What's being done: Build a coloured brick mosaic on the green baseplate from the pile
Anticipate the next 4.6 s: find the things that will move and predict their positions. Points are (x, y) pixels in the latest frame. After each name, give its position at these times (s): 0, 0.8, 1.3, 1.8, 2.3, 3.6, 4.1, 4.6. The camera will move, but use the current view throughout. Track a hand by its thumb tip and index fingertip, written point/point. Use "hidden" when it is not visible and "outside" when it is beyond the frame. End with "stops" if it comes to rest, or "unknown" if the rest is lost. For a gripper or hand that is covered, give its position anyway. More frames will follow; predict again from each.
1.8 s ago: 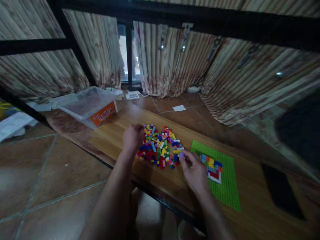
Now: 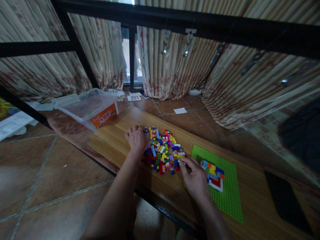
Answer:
left hand: (148, 133)/(145, 130) (147, 135)/(147, 133) (146, 134)/(146, 133) (184, 159)/(184, 158) (190, 162)/(189, 161) (170, 149)/(169, 146) (172, 152)/(173, 149) (187, 160)/(185, 155)
right hand: (182, 163)/(178, 160) (181, 164)/(177, 162) (181, 164)/(177, 162) (189, 158)/(185, 157) (191, 159)/(189, 161) (179, 157)/(176, 156) (178, 160)/(175, 152) (183, 162)/(180, 156)

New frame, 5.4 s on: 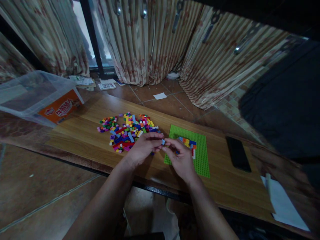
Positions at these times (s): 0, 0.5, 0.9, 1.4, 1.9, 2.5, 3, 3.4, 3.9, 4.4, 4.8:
small light blue brick: (163, 142) (194, 142) (190, 145) (188, 144) (188, 147) (190, 145) hidden hidden hidden hidden hidden
left hand: (167, 142)/(164, 138) (169, 143)/(168, 143) (172, 146)/(172, 146) (171, 146)/(171, 146) (170, 146)/(171, 147) (169, 145)/(170, 146) (169, 146)/(170, 147) (169, 146)/(170, 147) (166, 144)/(167, 146) (159, 134)/(158, 134) (141, 124)/(138, 125)
right hand: (164, 148)/(164, 141) (195, 143)/(193, 140) (191, 146)/(190, 146) (189, 145)/(188, 144) (190, 146)/(190, 145) (195, 142)/(193, 143) (191, 142)/(192, 141) (190, 142)/(190, 141) (189, 142)/(189, 141) (204, 138)/(199, 139) (175, 144)/(171, 142)

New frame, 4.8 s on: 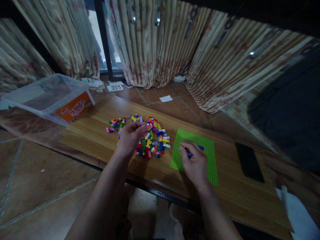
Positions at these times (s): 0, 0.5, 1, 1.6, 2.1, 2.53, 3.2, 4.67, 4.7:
small purple brick: hidden hidden hidden hidden hidden hidden (166, 143) (195, 149) (195, 147)
left hand: (149, 126)/(146, 127) (150, 132)/(150, 130) (155, 142)/(157, 140) (154, 142)/(156, 140) (154, 139)/(157, 140) (155, 141)/(157, 140) (163, 143)/(165, 142) (171, 145)/(166, 153) (171, 145)/(166, 153)
right hand: (182, 148)/(178, 145) (172, 149)/(167, 144) (170, 148)/(164, 144) (169, 148)/(165, 144) (169, 147)/(165, 143) (168, 148)/(163, 144) (170, 147)/(167, 140) (196, 149)/(197, 145) (196, 148)/(198, 145)

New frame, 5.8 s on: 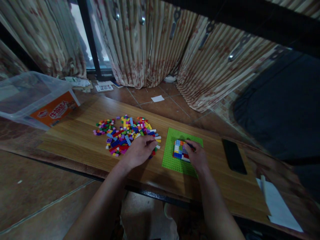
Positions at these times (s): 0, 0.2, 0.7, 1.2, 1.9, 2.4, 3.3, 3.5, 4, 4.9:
small green brick: hidden hidden hidden hidden hidden (150, 141) (185, 143) (183, 144) (179, 145) (175, 148)
left hand: (158, 143)/(156, 149) (148, 136)/(148, 141) (136, 132)/(136, 136) (130, 145)/(134, 140) (131, 145)/(135, 143) (149, 145)/(148, 142) (162, 146)/(161, 149) (162, 147)/(161, 150) (161, 147)/(160, 150) (160, 147)/(159, 150)
right hand: (185, 144)/(184, 142) (189, 142)/(187, 142) (174, 147)/(171, 144) (165, 148)/(161, 147) (165, 149)/(160, 148) (155, 154)/(154, 145) (185, 145)/(186, 143) (185, 146)/(185, 144) (180, 147)/(177, 144) (176, 147)/(177, 147)

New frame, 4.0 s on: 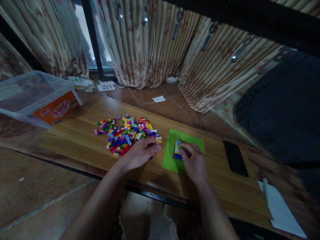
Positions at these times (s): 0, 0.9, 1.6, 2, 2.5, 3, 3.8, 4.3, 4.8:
left hand: (162, 147)/(161, 150) (160, 148)/(160, 151) (160, 148)/(159, 152) (158, 146)/(158, 149) (155, 143)/(154, 145) (154, 143)/(155, 145) (153, 141)/(153, 143) (136, 127)/(137, 128) (135, 127)/(134, 128)
right hand: (181, 148)/(178, 145) (177, 148)/(178, 148) (176, 147)/(177, 150) (176, 147)/(178, 150) (191, 145)/(190, 145) (181, 146)/(192, 140) (182, 145)/(189, 141) (197, 143)/(196, 139) (165, 151)/(161, 148)

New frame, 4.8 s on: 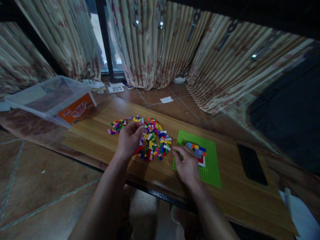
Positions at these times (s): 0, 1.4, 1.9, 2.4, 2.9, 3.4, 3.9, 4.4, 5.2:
small red brick: hidden (200, 144) (193, 146) (193, 146) (193, 146) (194, 145) (195, 146) (194, 146) (192, 146)
right hand: (176, 152)/(171, 148) (201, 147)/(196, 142) (196, 149)/(191, 147) stops

